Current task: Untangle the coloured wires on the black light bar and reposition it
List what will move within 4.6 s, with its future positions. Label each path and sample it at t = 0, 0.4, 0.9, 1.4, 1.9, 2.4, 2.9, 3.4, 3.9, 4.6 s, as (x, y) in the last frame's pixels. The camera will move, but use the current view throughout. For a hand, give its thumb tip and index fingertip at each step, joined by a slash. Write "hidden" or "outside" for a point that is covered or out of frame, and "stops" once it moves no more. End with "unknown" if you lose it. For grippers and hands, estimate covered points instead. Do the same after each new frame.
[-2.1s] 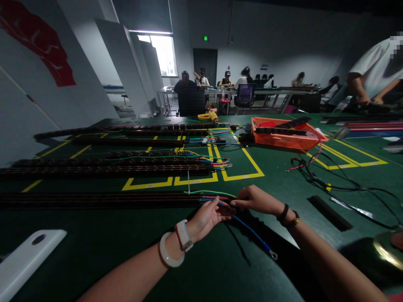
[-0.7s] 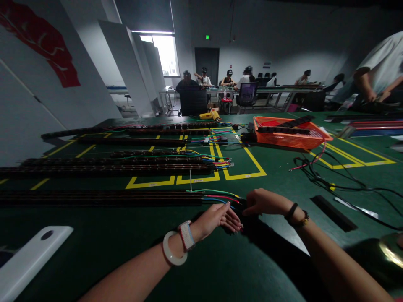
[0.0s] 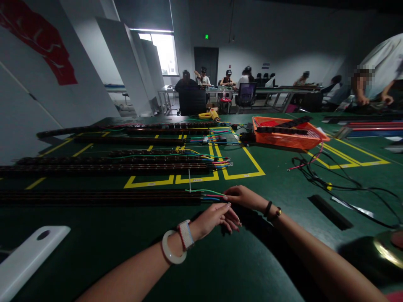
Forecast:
left hand: (232, 204)/(238, 219) (231, 204)/(239, 221) (233, 207)/(240, 220) (219, 192)/(227, 199) (220, 194)/(229, 198) (218, 191)/(231, 200) (220, 193)/(231, 200) (220, 193)/(230, 201) (222, 196)/(229, 205) (222, 197)/(230, 202)
right hand: (224, 198)/(223, 200) (223, 201)/(225, 204) (222, 202)/(227, 205) (224, 200)/(225, 201) (233, 190)/(233, 194) (233, 199)/(239, 202) (231, 191)/(234, 190) (230, 209)/(238, 209) (230, 199)/(239, 203) (237, 218)/(246, 224)

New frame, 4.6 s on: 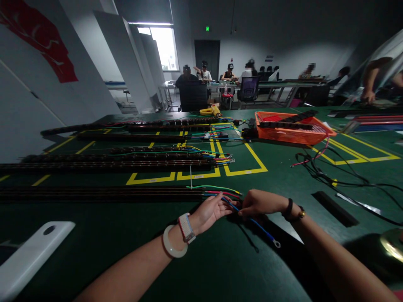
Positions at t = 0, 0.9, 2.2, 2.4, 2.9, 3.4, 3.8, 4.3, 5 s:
left hand: (223, 193)/(232, 199) (240, 210)/(238, 229) (241, 210)/(238, 229) (240, 210)/(238, 229) (220, 196)/(229, 198) (222, 192)/(224, 195) (223, 192)/(226, 195) (221, 192)/(227, 195) (222, 195)/(227, 196)
right hand: (238, 214)/(248, 220) (241, 209)/(252, 205) (220, 196)/(225, 196) (220, 200)/(225, 200) (223, 193)/(226, 196) (222, 206)/(217, 194) (229, 216)/(221, 201) (236, 219)/(241, 219) (236, 176)/(239, 177)

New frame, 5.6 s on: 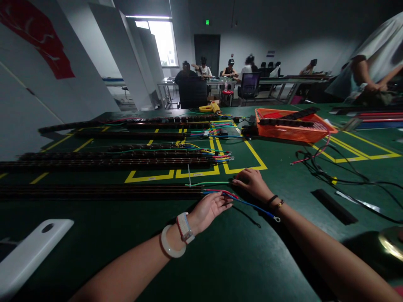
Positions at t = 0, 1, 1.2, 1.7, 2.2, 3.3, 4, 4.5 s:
left hand: (221, 193)/(227, 194) (223, 194)/(227, 196) (222, 192)/(229, 197) (222, 192)/(229, 198) (223, 192)/(228, 199) (236, 205)/(237, 222) stops
right hand: (234, 180)/(238, 180) (230, 194)/(236, 197) (231, 190)/(236, 191) (230, 193)/(234, 193) (242, 214)/(248, 222) (239, 211)/(252, 213) (244, 174)/(244, 179) (229, 190)/(226, 187)

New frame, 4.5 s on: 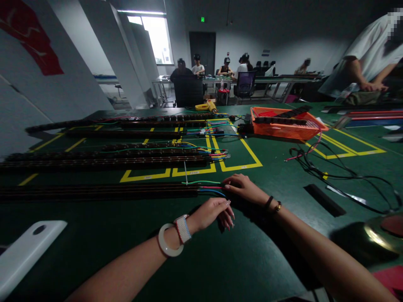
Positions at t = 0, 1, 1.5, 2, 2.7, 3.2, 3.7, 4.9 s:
long black light bar with coloured wires: (108, 192) (101, 194) (96, 195) (99, 195) (100, 195) (100, 194) (105, 191) (113, 189)
left hand: (232, 200)/(233, 216) (229, 197)/(234, 210) (218, 187)/(231, 194) (217, 190)/(219, 190) (219, 188)/(228, 191) (216, 184)/(227, 192) (220, 188)/(227, 192) (218, 189)/(225, 196)
right hand: (225, 187)/(223, 184) (219, 195)/(223, 195) (219, 189)/(223, 191) (217, 202)/(214, 194) (233, 213)/(241, 213) (236, 205)/(239, 210) (232, 178)/(236, 179) (231, 188)/(235, 191)

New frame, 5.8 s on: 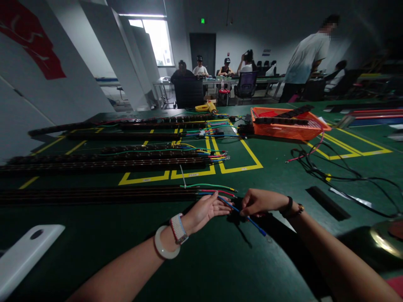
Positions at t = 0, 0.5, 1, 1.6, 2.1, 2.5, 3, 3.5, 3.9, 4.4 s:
long black light bar with coloured wires: (106, 195) (92, 190) (5, 180) (33, 154) (67, 156) (51, 156) stops
short black light bar with yellow and blue wires: (140, 148) (140, 148) (140, 148) (140, 148) (140, 148) (139, 142) (137, 134) (133, 141) (142, 196) (142, 204)
left hand: (219, 191)/(228, 200) (195, 203)/(204, 209) (86, 192)/(74, 192) (108, 175)/(95, 171) (112, 173)/(100, 167) unknown
right hand: (241, 215)/(248, 220) (236, 188)/(243, 197) (187, 198)/(190, 188) (187, 180)/(191, 175) (190, 138)/(193, 140) unknown

